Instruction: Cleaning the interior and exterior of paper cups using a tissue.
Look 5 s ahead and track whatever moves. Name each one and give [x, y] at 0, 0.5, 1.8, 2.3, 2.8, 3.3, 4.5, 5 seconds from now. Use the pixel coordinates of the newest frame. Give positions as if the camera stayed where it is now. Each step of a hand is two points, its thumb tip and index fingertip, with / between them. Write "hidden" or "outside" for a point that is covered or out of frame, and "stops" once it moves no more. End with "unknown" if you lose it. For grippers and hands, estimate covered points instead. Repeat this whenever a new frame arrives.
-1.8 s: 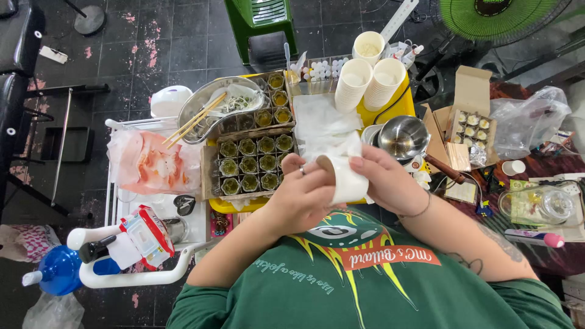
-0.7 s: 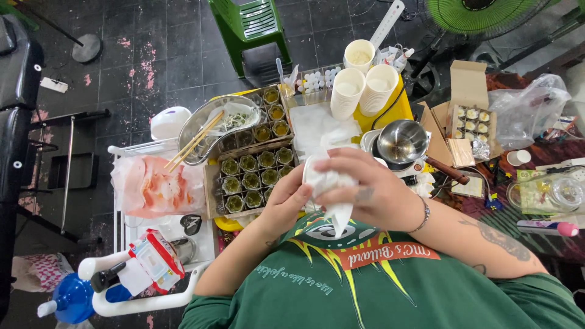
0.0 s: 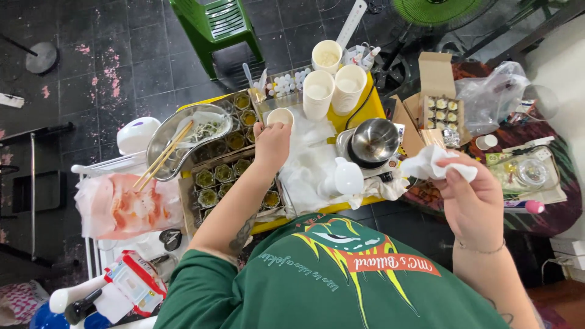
white paper cup: [318, 87] [318, 87] [341, 119] [345, 125] [330, 132] [330, 168] [298, 208] [269, 213]
white tissue: [434, 164] [433, 172] hidden hidden [368, 175] [362, 178] hidden hidden
left hand: [285, 136]/[286, 133] [300, 113]/[300, 100] [334, 139]/[343, 131] [338, 145]/[342, 140] [332, 150]/[327, 121] [336, 196]/[327, 145] [280, 184]/[301, 186] [242, 214]/[264, 193]
right hand: [454, 173]/[448, 162] [452, 177]/[443, 171] [340, 198]/[341, 149] [334, 195]/[335, 169] [350, 203]/[357, 143] [369, 176]/[359, 169] [317, 234]/[296, 224] [291, 253]/[270, 235]

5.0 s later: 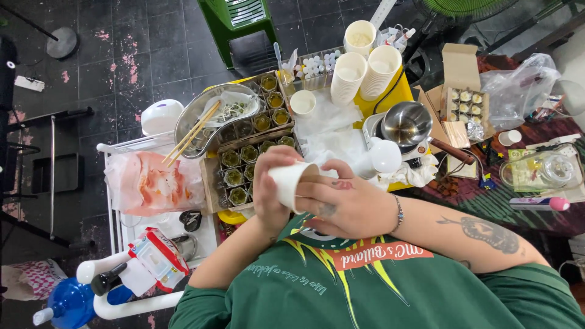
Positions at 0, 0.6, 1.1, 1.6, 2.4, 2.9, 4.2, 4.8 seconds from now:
white paper cup: [292, 186] [289, 176] [319, 192] [376, 174] [372, 182] [385, 184] [310, 82] [329, 74]
white paper cup: [350, 69] [350, 69] [350, 69] [350, 69] [350, 69] [350, 69] [350, 69] [357, 50]
white tissue: hidden hidden hidden hidden hidden [382, 170] [448, 159] [432, 174]
left hand: [268, 183]/[288, 165] [292, 192]/[290, 154] [301, 164]/[325, 180] [333, 159]/[350, 161] [312, 165]/[334, 154] [363, 189]/[339, 164] [315, 107]/[308, 93] [336, 73]/[344, 74]
right hand: [312, 228]/[293, 207] [309, 219]/[298, 188] [351, 218]/[324, 210] [386, 179]/[376, 176] [393, 194]/[362, 185] [383, 181]/[360, 162] [445, 173]/[450, 168] [442, 166]/[432, 173]

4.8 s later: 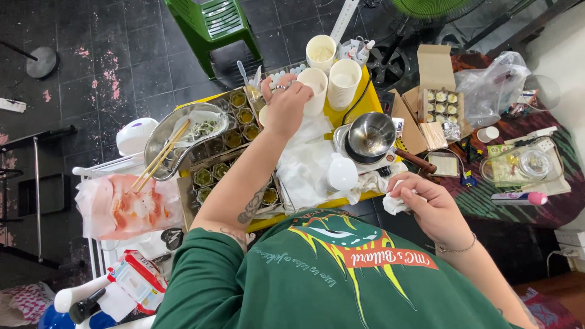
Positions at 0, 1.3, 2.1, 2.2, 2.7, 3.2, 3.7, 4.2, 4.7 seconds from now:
white paper cup: [312, 84] [282, 131] [321, 138] [324, 141] [327, 142] [328, 146] [315, 155] [318, 221] [302, 227]
white tissue: [397, 200] [368, 180] hidden hidden hidden hidden hidden [354, 170] [341, 172]
white spray bottle: [342, 173] [342, 173] [333, 191] [333, 190] [339, 192] [342, 188] [346, 177] hidden hidden
left hand: [300, 99]/[309, 100] [255, 120]/[267, 113] [317, 151]/[338, 140] [322, 156]/[343, 147] [330, 160]/[338, 158] [329, 157]/[339, 167] [322, 166]/[314, 145] [322, 238]/[318, 174] [308, 250]/[323, 183]
right hand: [405, 193]/[397, 199] [357, 192]/[358, 166] [325, 209]/[323, 181] [324, 206]/[331, 172] [326, 204]/[329, 168] [323, 198]/[333, 174] [336, 205]/[350, 149] [367, 176]/[371, 144] [368, 160]/[369, 139]

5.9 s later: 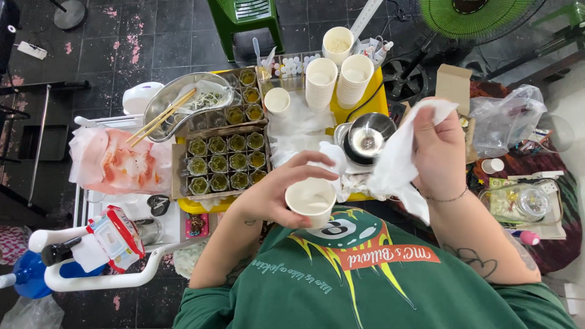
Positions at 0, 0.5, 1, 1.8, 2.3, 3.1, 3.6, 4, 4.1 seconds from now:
white paper cup: [311, 200] [341, 215] [305, 190] [286, 195] [251, 184] [262, 179] [251, 173] [284, 186] [278, 185]
white tissue: [402, 160] [379, 152] [365, 170] [350, 165] [339, 167] [337, 190] [338, 139] [331, 127] [331, 136]
left hand: [309, 227]/[334, 178] [337, 245]/[368, 177] [304, 218]/[324, 167] [282, 222]/[309, 182] [255, 207]/[274, 156] [257, 207]/[294, 159] [241, 197]/[277, 154] [273, 204]/[320, 155] [265, 202]/[316, 144]
right hand: [423, 111]/[417, 110] [394, 106]/[393, 105] [382, 169]/[368, 149] [361, 154]/[355, 134] [388, 148]/[374, 155] [356, 200]/[336, 196] [357, 148]/[351, 134] [341, 151]/[340, 124] [344, 158]/[341, 134]

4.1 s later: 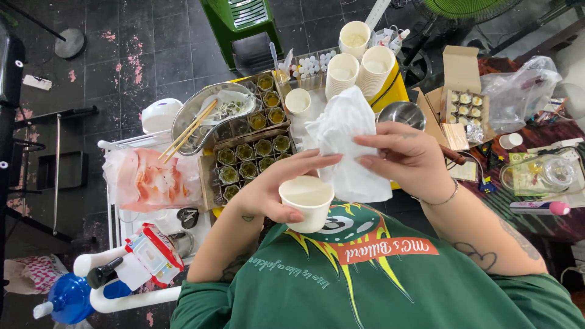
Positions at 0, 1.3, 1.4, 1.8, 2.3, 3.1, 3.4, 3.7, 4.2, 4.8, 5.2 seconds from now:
white paper cup: [306, 201] [323, 183] [319, 178] [314, 173] [305, 166] [300, 172] [300, 151] [304, 165] [310, 162] [310, 186] [298, 172]
white tissue: [350, 144] [342, 159] [343, 155] [326, 158] [306, 162] [301, 170] [301, 166] [300, 163] [312, 159] [307, 188] [316, 177]
left hand: [297, 221]/[337, 155] [338, 206]/[321, 145] [338, 206]/[318, 145] [330, 204]/[314, 159] [272, 147]/[298, 138] [276, 134]/[302, 146] [321, 190]/[289, 140] [269, 139]/[304, 138] [288, 146]/[320, 149] [301, 151]/[330, 185] [277, 188]/[294, 144]
right hand: [366, 165]/[360, 142] [350, 170]/[345, 165] [348, 189]/[332, 180] [337, 192]/[326, 184] [315, 207]/[300, 181] [320, 187]/[294, 186] [313, 179]/[306, 163] [321, 179]/[297, 177] [330, 193]/[307, 184] [337, 200]/[318, 197] [308, 202]/[303, 188]

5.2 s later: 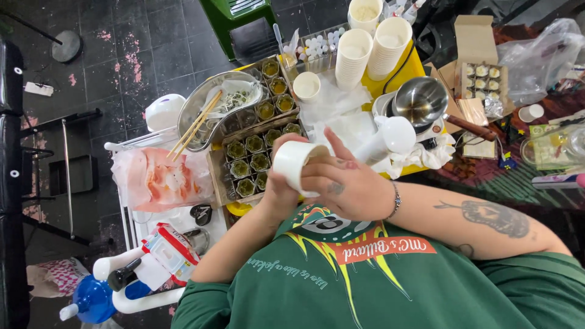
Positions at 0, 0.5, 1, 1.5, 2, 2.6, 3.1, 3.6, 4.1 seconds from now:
white paper cup: [300, 166] [321, 180] [322, 168] [349, 178] [324, 140] [295, 88] [302, 87] [310, 87] [310, 87]
white paper cup: [355, 45] [355, 45] [355, 45] [355, 45] [355, 45] [355, 45] [355, 45] [362, 38] [386, 43]
white tissue: [319, 171] [330, 155] [341, 138] [355, 142] [369, 146] [491, 124] [473, 137] [464, 151] [490, 101]
left hand: [279, 185]/[294, 137] [283, 172]/[294, 130] [326, 183]/[323, 179] [348, 204]/[339, 193] [343, 166]/[334, 166] [302, 102]/[303, 96] [326, 82]/[323, 65] [352, 68]/[354, 64] [356, 69]/[348, 61]
right hand: [312, 196]/[306, 183] [325, 203]/[334, 186] [357, 146]/[363, 132] [354, 186]/[332, 149] [375, 159]/[364, 140] [529, 130]/[531, 118] [509, 140]/[509, 125] [499, 154]/[495, 141] [506, 113]/[531, 87]

